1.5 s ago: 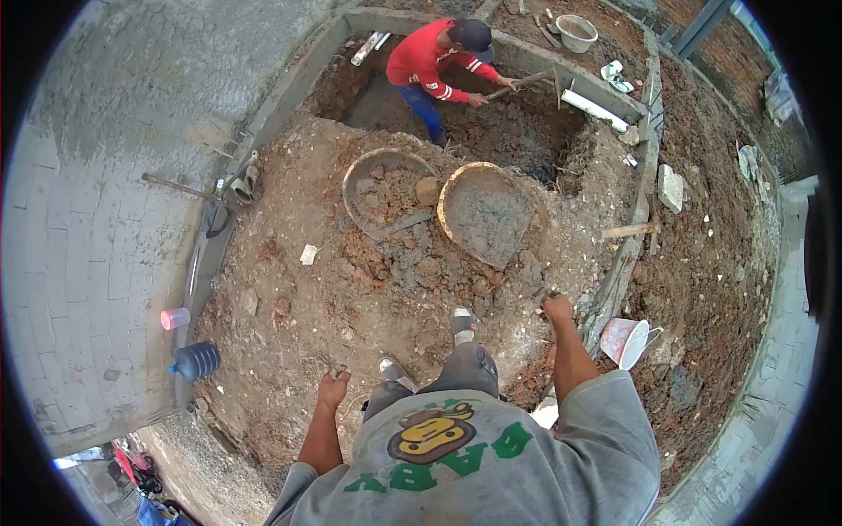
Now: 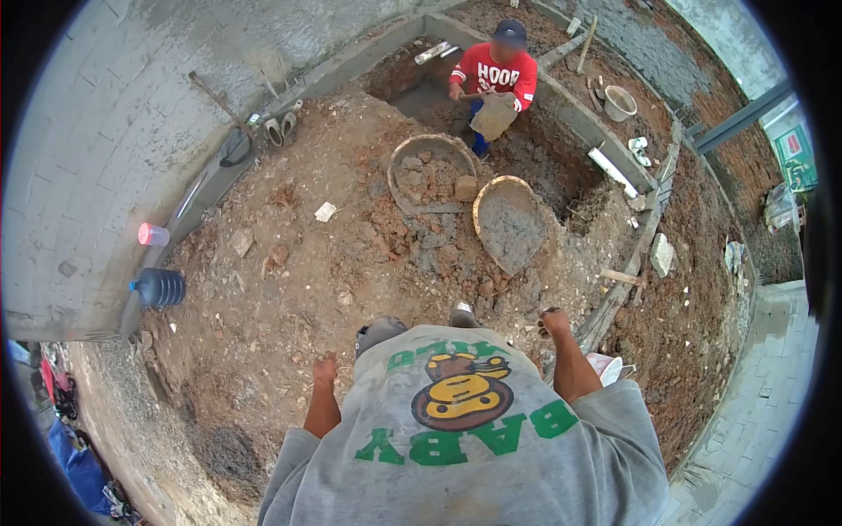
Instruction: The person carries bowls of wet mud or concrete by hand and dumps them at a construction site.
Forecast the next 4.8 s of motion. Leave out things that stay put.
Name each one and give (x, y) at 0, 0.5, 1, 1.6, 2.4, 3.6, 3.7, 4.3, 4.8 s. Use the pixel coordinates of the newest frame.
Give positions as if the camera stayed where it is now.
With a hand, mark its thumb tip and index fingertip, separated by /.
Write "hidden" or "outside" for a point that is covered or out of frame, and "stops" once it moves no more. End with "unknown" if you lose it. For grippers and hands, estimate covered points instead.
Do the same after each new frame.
left hand: (332, 351)/(327, 359) (284, 353)/(279, 360) (268, 369)/(269, 373) (238, 347)/(242, 349) (206, 295)/(209, 300) (203, 197)/(203, 204) (208, 194)/(208, 201) (272, 66)/(270, 71) (386, 61)/(386, 61)
right hand: (542, 316)/(541, 319) (486, 332)/(487, 333) (469, 353)/(469, 354) (404, 251)/(409, 254) (416, 250)/(422, 256) (338, 223)/(342, 231) (346, 213)/(352, 223) (365, 149)/(366, 159) (332, 195)/(331, 193)

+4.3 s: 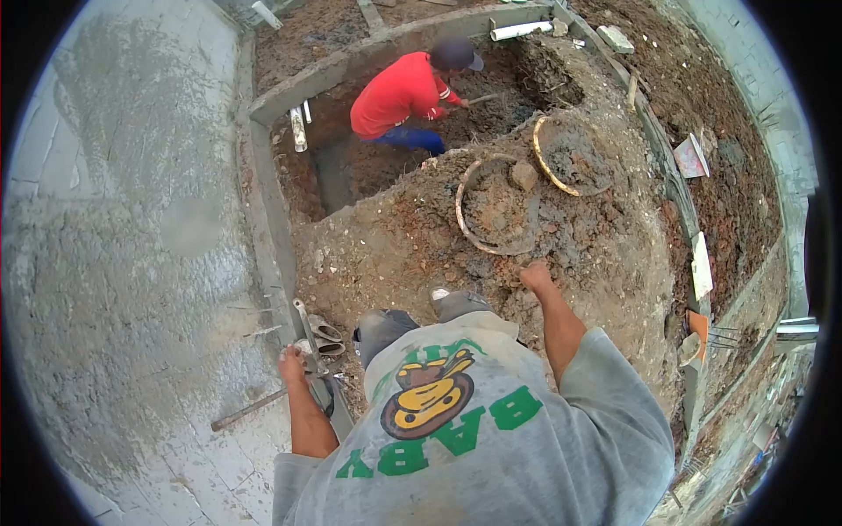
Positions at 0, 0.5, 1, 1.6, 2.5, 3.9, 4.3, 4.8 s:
muddy orange scoop basket: (499, 204) (499, 204) (499, 204) (496, 207) (489, 209) (484, 291) (505, 420) (473, 507)
left hand: (295, 344)/(300, 348) (369, 181)/(362, 181) (478, 154)/(476, 149) (511, 163)/(511, 154) (506, 168)/(505, 159) (500, 284)/(499, 279) (549, 447)/(547, 432) outside
right hand: (521, 271)/(528, 274) (534, 329)/(529, 329) (482, 245)/(475, 256) (487, 247)/(485, 252) (494, 244)/(491, 244) (482, 345)/(472, 348) (496, 483)/(482, 480) outside

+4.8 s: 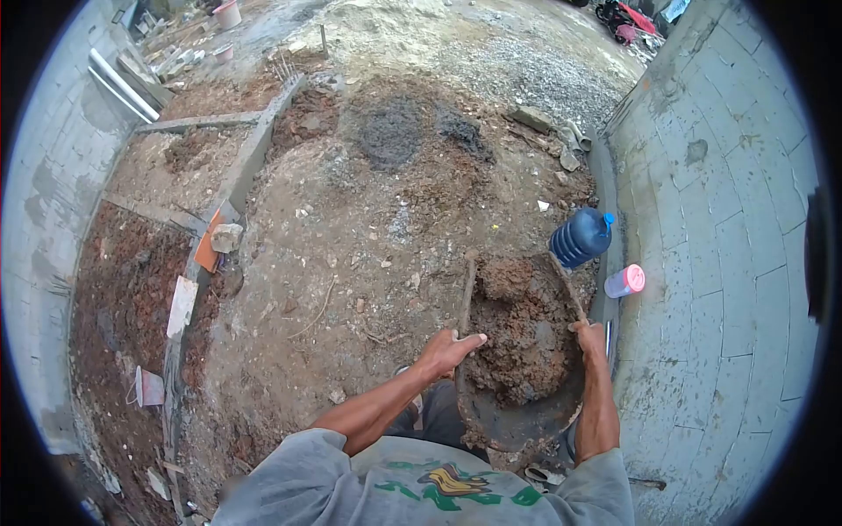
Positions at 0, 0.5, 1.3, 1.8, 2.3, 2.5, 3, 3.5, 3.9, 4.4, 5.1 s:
muddy orange scoop basket: (521, 348) (534, 255) (428, 121) (428, 121) (428, 124) (423, 101) (436, 58) (478, 93) (477, 129) (402, 197) (336, 342)
left hand: (483, 335)/(464, 343) (500, 177)/(477, 194) (318, 137)/(314, 144) (354, 168)/(350, 173) (340, 181)/(336, 188) (352, 174)/(350, 180) (331, 146)/(329, 152) (366, 230)/(362, 244) (470, 368)/(477, 380) (486, 456)/(489, 457) (551, 403)/(552, 399)
right hand: (574, 327)/(584, 331) (572, 199)/(579, 207) (365, 100)/(370, 108) (431, 164)/(429, 167) (438, 156)/(437, 157) (436, 121)/(435, 124) (450, 36)/(448, 37) (481, 60)/(484, 63) (489, 104)/(493, 96) (426, 169)/(422, 160) (328, 348)/(319, 339)

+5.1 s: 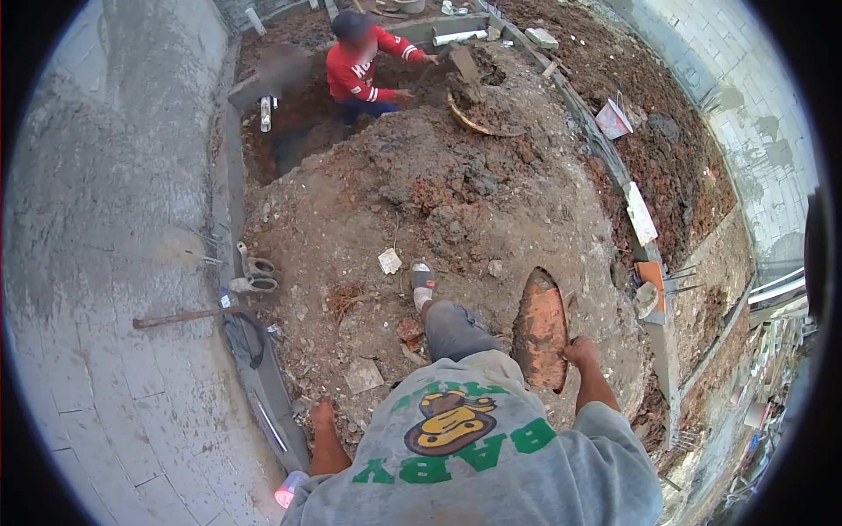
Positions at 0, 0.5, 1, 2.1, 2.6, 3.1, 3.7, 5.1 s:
muddy orange scoop basket: (541, 330) (503, 264) (468, 204) (422, 163) (404, 140) stops
left hand: (324, 397)/(322, 398) (261, 231)/(263, 237) (264, 246)/(258, 251) (273, 102)/(274, 108) (255, 151)/(255, 154) (313, 106)/(311, 112) (430, 120)/(423, 120) (558, 149)/(554, 159)
right hand: (569, 349)/(576, 347) (521, 244)/(528, 244) (470, 161)/(478, 164) (410, 89)/(415, 93) (338, 108)/(346, 115) (416, 269)/(415, 284) (513, 361)/(507, 367) (694, 165)/(696, 172)

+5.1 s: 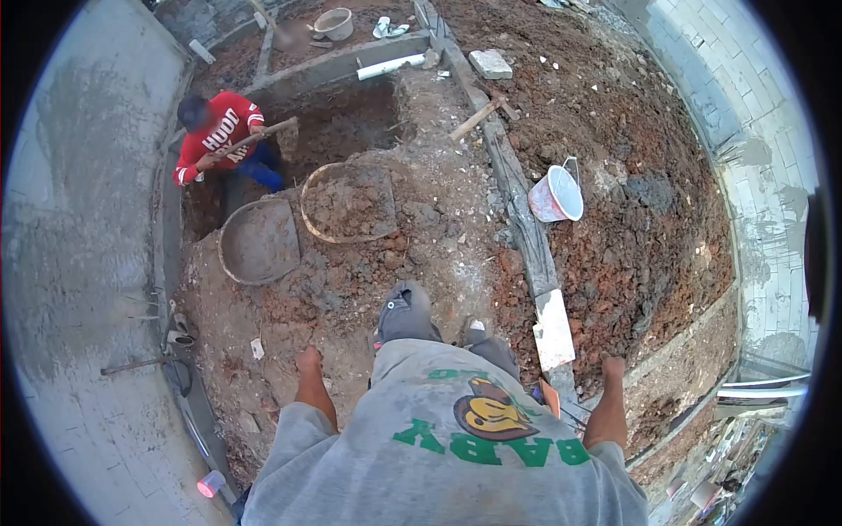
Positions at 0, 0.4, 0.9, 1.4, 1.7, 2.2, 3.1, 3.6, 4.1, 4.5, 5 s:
muddy scoop basket with yellowish rim: (349, 203) (349, 203) (349, 203) (349, 203) (344, 207) (344, 209) (425, 232) (324, 359) (295, 479) (336, 508) outside
left hand: (314, 343)/(314, 349) (347, 326)/(346, 331) (337, 353)/(340, 355) (358, 237)/(361, 248) (340, 238)/(346, 249) (334, 233)/(345, 245) (434, 263)/(445, 262) (375, 413)/(395, 397) outside/(359, 520) outside outside
right hand: (600, 357)/(602, 364) (577, 252)/(584, 250) (469, 137)/(478, 140) (358, 142)/(365, 141) (340, 167)/(352, 162) (336, 169)/(350, 162) (386, 224)/(390, 208) (281, 398)/(272, 370) outside/(253, 521) outside outside

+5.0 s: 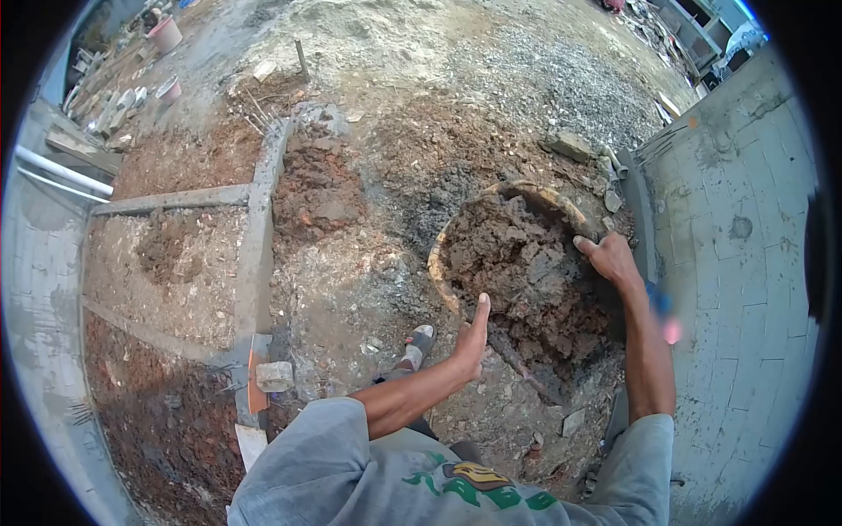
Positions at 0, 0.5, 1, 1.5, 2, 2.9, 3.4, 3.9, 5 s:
muddy scoop basket with yellowish rim: (526, 283) (443, 182) (443, 182) (443, 182) (433, 175) (440, 185) (428, 175) (467, 175) (481, 291)
left hand: (484, 301)/(472, 330) (366, 288)/(363, 301) (373, 286)/(365, 292) (332, 252)/(333, 260) (273, 263)/(274, 268) (284, 281)/(284, 288) (288, 287)/(288, 294) (285, 226)/(286, 234) (312, 178)/(310, 179)
right hand: (579, 242)/(604, 259) (448, 236)/(456, 228) (535, 349)/(543, 354) (473, 225)/(484, 232) (387, 169)/(388, 167) (389, 161)/(391, 158) (383, 148)/(390, 145) (454, 134)/(458, 123) (501, 320)/(497, 334)

